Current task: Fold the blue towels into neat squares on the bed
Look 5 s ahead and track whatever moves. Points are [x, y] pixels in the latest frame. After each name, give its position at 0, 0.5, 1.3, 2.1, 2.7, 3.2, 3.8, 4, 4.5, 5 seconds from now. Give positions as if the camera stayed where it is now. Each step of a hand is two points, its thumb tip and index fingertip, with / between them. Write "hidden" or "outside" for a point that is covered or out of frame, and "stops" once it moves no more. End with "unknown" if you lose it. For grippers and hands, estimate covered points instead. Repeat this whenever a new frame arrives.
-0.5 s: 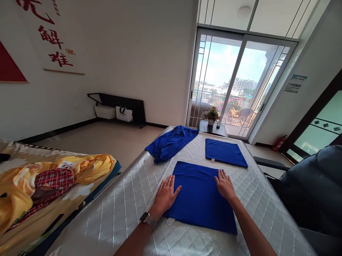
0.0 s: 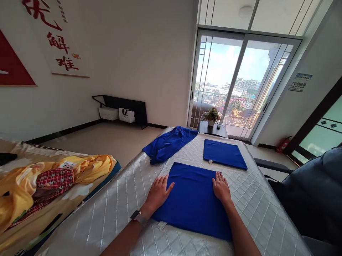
left hand: [174, 184]/[170, 175] [218, 185]/[217, 177] [180, 170]/[176, 163] [180, 170]/[176, 163] [213, 177]/[209, 170] [187, 174]/[182, 166] [181, 173]/[176, 166] [186, 170]/[180, 164] [182, 169]/[180, 162] [182, 169]/[179, 162]

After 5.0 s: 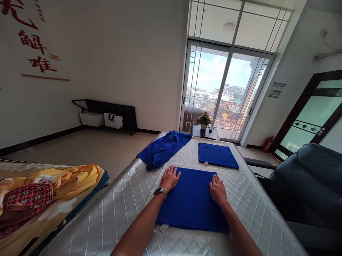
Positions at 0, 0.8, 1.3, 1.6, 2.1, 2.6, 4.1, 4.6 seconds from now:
left hand: [180, 172]/[177, 166] [213, 190]/[210, 181] [177, 188]/[171, 178] [177, 188]/[171, 178] [186, 191]/[181, 179] [203, 206]/[199, 191] [160, 230]/[162, 209] [166, 229]/[163, 218]
right hand: [211, 182]/[213, 175] [211, 187]/[212, 179] [210, 186]/[213, 179] [211, 189]/[214, 181] [211, 202]/[215, 192] [211, 203]/[215, 192] [214, 227]/[215, 214] [226, 227]/[220, 226]

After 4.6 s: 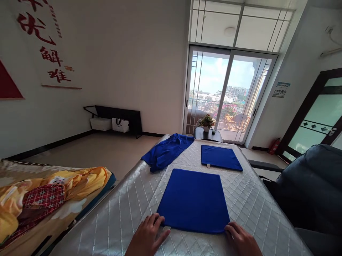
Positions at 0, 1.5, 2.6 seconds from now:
blue towel with white tag: [194, 198] [234, 210] [220, 154]
left hand: [168, 230]/[166, 219] [191, 172]/[194, 173] [204, 162]/[205, 162]

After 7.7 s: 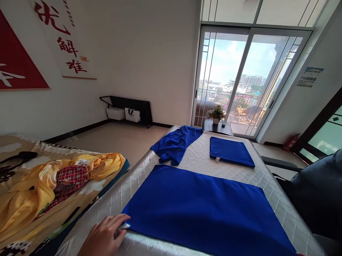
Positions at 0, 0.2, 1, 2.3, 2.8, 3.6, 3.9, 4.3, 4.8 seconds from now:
left hand: [123, 227]/[130, 220] [150, 188]/[155, 185] [166, 168]/[168, 162] [169, 172]/[169, 164] [166, 170]/[167, 164] stops

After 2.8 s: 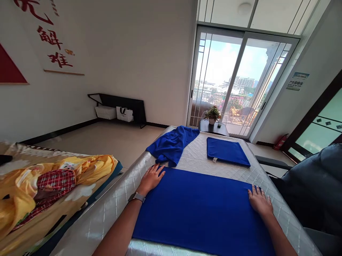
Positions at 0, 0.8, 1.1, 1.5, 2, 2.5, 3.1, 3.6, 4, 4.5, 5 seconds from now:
left hand: [164, 172]/[164, 165] [164, 172]/[164, 166] [164, 172]/[163, 165] [164, 171]/[163, 165] [163, 172]/[163, 165] [163, 171]/[163, 164] [160, 183]/[161, 174] [157, 198]/[158, 184] [156, 198]/[158, 184] [154, 197]/[155, 183] [152, 196]/[153, 183]
right hand: [251, 192]/[254, 186] [227, 189]/[228, 180] [252, 194]/[255, 186] [253, 194]/[256, 186] [195, 189]/[198, 178] [251, 194]/[253, 185] [252, 194]/[254, 186] [247, 197]/[248, 187] [188, 221]/[194, 201] [266, 231]/[270, 215] [217, 196]/[219, 185]

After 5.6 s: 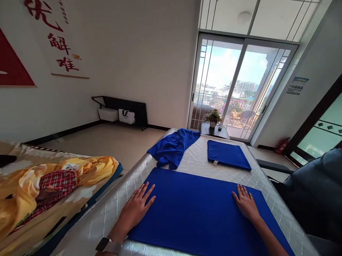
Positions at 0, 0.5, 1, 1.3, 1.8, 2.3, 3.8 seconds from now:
left hand: [153, 198]/[154, 185] [162, 183]/[160, 174] [163, 173]/[163, 167] stops
right hand: [233, 195]/[238, 186] [251, 195]/[255, 189] [251, 197]/[256, 189] [250, 195]/[251, 188] [196, 189]/[199, 179] [253, 199]/[257, 191] [212, 190]/[215, 181]

